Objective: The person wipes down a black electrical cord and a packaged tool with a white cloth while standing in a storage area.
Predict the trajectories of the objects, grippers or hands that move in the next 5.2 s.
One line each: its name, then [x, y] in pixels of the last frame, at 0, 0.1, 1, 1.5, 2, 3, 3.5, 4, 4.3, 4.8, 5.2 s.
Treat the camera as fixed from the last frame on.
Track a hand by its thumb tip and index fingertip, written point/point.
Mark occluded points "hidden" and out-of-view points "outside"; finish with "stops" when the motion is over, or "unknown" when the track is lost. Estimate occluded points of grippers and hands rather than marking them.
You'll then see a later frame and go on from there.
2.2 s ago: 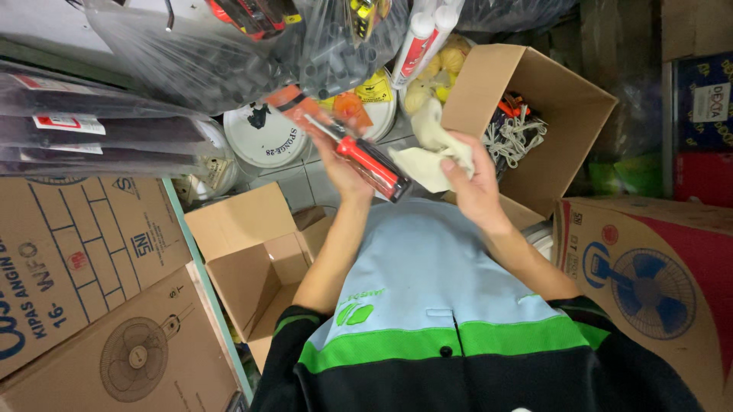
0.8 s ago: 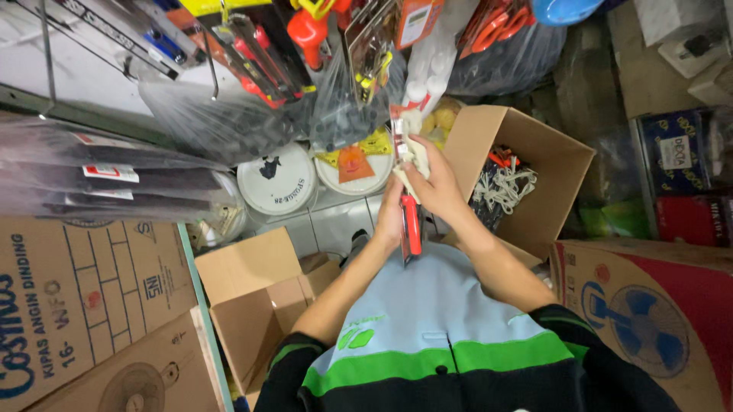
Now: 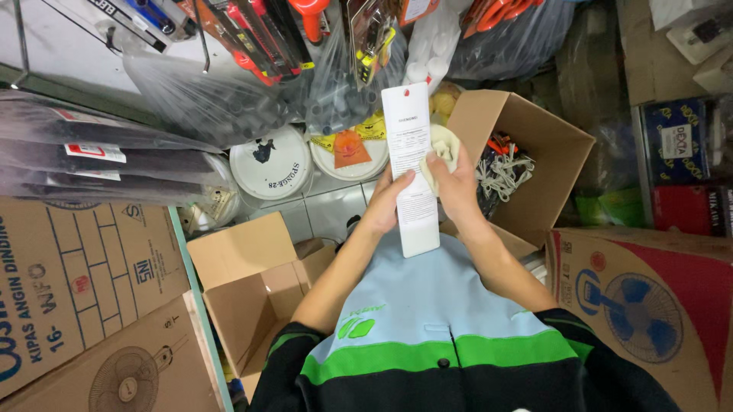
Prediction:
orange carded soldering iron pack: [411, 169] [410, 168] [369, 180] [377, 177] [435, 179] [320, 185] [270, 167] [273, 164] [271, 163] [252, 130] [254, 96]
white cloth: [441, 152] [447, 145] [429, 233] [440, 175] [511, 88] [387, 210] [341, 191] [343, 190] [340, 187] [315, 178] [314, 155]
left hand: [413, 170]/[411, 147] [411, 173]/[411, 147] [352, 166]/[380, 162] [373, 169]/[373, 157] [433, 179]/[436, 159] [358, 217]/[299, 181] [311, 194]/[247, 170] [308, 193]/[250, 165] [307, 190]/[247, 163] [291, 150]/[235, 125] [292, 123]/[238, 100]
right hand: [434, 153]/[438, 135] [443, 148]/[450, 130] [430, 235]/[419, 225] [444, 190]/[440, 176] [512, 107]/[522, 88] [372, 210]/[364, 174] [325, 188]/[317, 145] [327, 188]/[324, 143] [325, 185]/[322, 141] [306, 176]/[288, 137] [306, 154]/[293, 109]

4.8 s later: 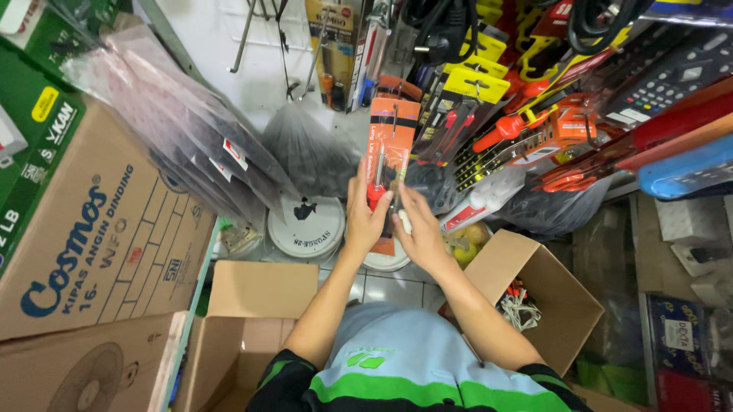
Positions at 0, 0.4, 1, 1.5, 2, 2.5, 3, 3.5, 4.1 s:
orange carded soldering iron pack: [388, 166] [394, 146] [387, 104] stops
white cloth: [404, 221] [406, 205] [460, 262] [508, 316] [506, 320] [505, 323] [505, 326] [495, 345] [502, 259]
orange carded soldering iron pack: hidden hidden hidden hidden [503, 274] [496, 278] [524, 294] [506, 271] [463, 264]
left hand: [389, 193]/[361, 159] [395, 176]/[368, 143] [441, 258]/[445, 242] [489, 302]/[493, 305] [496, 321]/[518, 294] [497, 319]/[520, 295] [501, 317]/[511, 292] [501, 254]/[529, 286] [452, 250]/[477, 270]
right hand: [395, 217]/[402, 183] [397, 202]/[408, 165] [462, 255]/[475, 240] [503, 312]/[512, 311] [484, 296]/[491, 293] [470, 292]/[474, 293] [507, 310]/[510, 310] [491, 338]/[494, 314] [494, 259]/[503, 245]

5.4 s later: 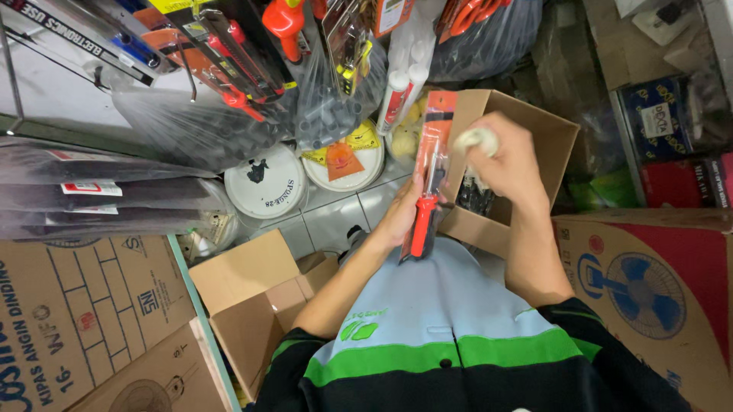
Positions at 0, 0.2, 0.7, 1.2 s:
white cloth: [478, 142] [438, 154] [420, 216] [422, 202]
orange carded soldering iron pack: [428, 175] [427, 180] [414, 169] [398, 175]
left hand: [417, 177]/[439, 173] [412, 173]/[438, 171] [377, 167]/[429, 171] [384, 174]/[412, 168]
right hand: [471, 141]/[471, 125] [436, 159]/[439, 131] [413, 256]/[403, 245] [419, 204]/[420, 180]

